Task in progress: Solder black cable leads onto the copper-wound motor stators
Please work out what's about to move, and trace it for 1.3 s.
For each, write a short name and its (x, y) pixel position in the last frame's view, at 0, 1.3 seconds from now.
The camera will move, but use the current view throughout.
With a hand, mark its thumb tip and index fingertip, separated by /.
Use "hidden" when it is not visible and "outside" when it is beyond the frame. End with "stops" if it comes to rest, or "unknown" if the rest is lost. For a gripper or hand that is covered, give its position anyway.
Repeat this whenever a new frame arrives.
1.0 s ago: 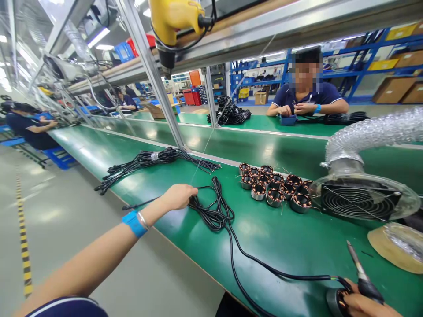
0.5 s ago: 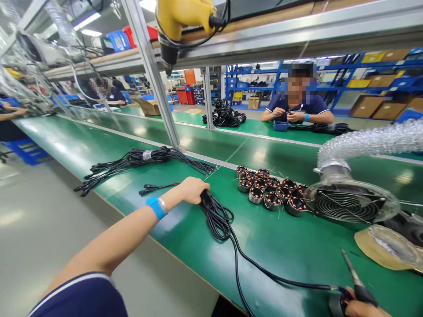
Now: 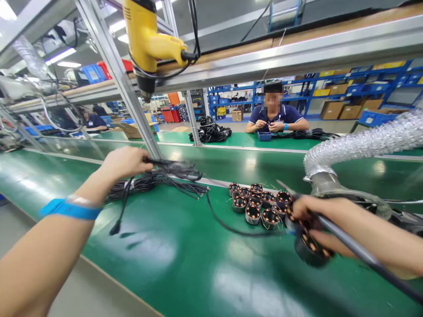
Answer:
soldering iron: (324, 222) (321, 182)
pair of coiled black cables: (173, 169) (235, 155)
pair of wired copper-wound stators: (308, 238) (269, 164)
left hand: (151, 159)/(145, 160) (217, 220)/(223, 215)
right hand: (307, 233)/(299, 227) (305, 171)/(298, 167)

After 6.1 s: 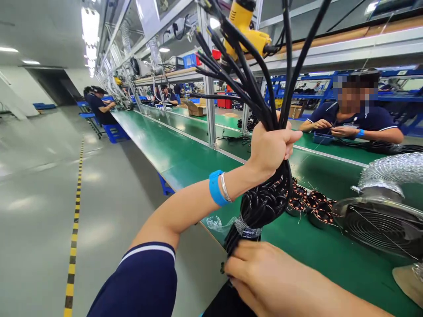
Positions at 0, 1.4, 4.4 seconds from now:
bundle of black cables: (262, 201) (267, 209) (256, 178)
left hand: (306, 118)/(282, 134) (307, 151)/(286, 146) (285, 218)/(282, 220)
right hand: (232, 265)/(228, 266) (259, 285)/(254, 287) (266, 214)/(266, 215)

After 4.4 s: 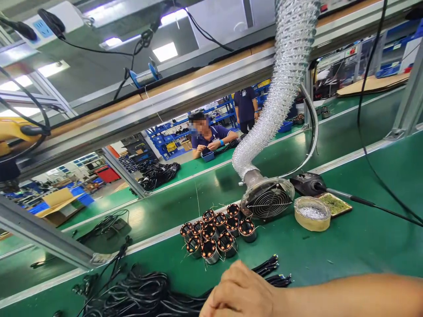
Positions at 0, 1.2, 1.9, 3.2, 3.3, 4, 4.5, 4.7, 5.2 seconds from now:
soldering iron: (338, 194) (338, 194) (338, 194) (338, 194) (348, 193) (381, 189) (397, 256) (375, 277) (354, 282)
bundle of black cables: (152, 297) outside outside outside stops
copper-wound motor stator: hidden hidden hidden hidden hidden hidden (331, 278) (335, 278) (342, 308)
left hand: (229, 294)/(230, 295) (122, 272)/(121, 264) outside (231, 286)/(238, 281) (224, 278)/(231, 270) (221, 248)/(226, 247) (301, 264)/(318, 269) (287, 270)/(300, 263) (310, 296)/(317, 309)
right hand: outside/(215, 314) outside/(229, 294) outside unknown

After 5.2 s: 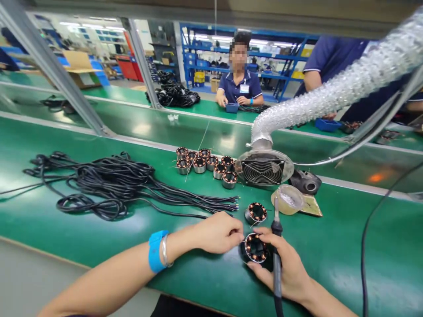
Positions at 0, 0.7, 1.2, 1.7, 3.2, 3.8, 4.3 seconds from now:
soldering iron: (277, 244) (264, 235) (269, 230) (269, 235) (267, 235) (269, 235) (270, 233)
copper-wound motor stator: (256, 248) (246, 237) (253, 234) (255, 236) (253, 235) (254, 237) (255, 239)
left hand: (241, 233)/(240, 241) (226, 240)/(226, 242) (251, 219)/(243, 227) (246, 233)/(232, 236) (249, 244)/(239, 254) (192, 183)/(196, 179) (208, 208)/(216, 214)
right hand: (253, 259)/(259, 237) (247, 247)/(248, 227) (249, 242)/(254, 223) (251, 245)/(256, 226) (252, 244)/(255, 224) (250, 245)/(253, 224) (249, 248)/(254, 225)

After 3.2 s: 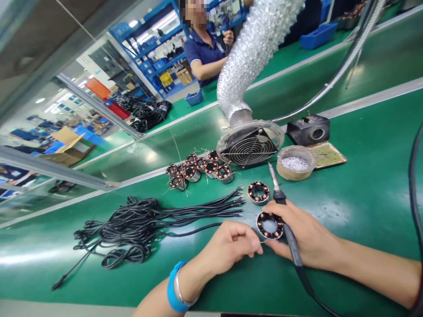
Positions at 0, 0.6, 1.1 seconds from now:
soldering iron: (285, 218) (288, 217) (291, 212)
left hand: (264, 243)/(260, 254) (191, 198)/(193, 192) (212, 219)/(225, 218)

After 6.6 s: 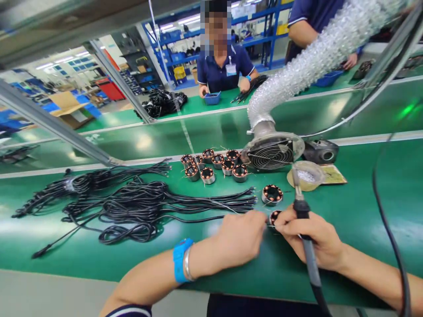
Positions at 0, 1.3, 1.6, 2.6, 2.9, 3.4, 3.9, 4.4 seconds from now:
soldering iron: (305, 229) (288, 215) (292, 213) (286, 215) (298, 210) (279, 221) (289, 211) (307, 207)
single black cable: (129, 233) (153, 234) (153, 231) (158, 227) (156, 227) (156, 228) (159, 225) (160, 225)
copper-wound motor stator: (276, 221) hidden (282, 220) (280, 222) (286, 218) stops
solder wire strand: (188, 141) (219, 121) (222, 125) (221, 130) (220, 129) (221, 129) (219, 130) (216, 134)
left hand: (261, 230)/(267, 224) (264, 215)/(262, 218) (260, 209)/(254, 218) (260, 212)/(258, 221) (266, 217)/(260, 227) (266, 224)/(269, 233) (270, 216)/(257, 222) (267, 209)/(256, 215)
right hand: (280, 225)/(280, 230) (273, 218)/(271, 216) (269, 217)/(271, 207) (272, 220)/(270, 212) (278, 219)/(277, 205) (272, 229)/(261, 230) (275, 212)/(268, 211) (290, 207)/(279, 196)

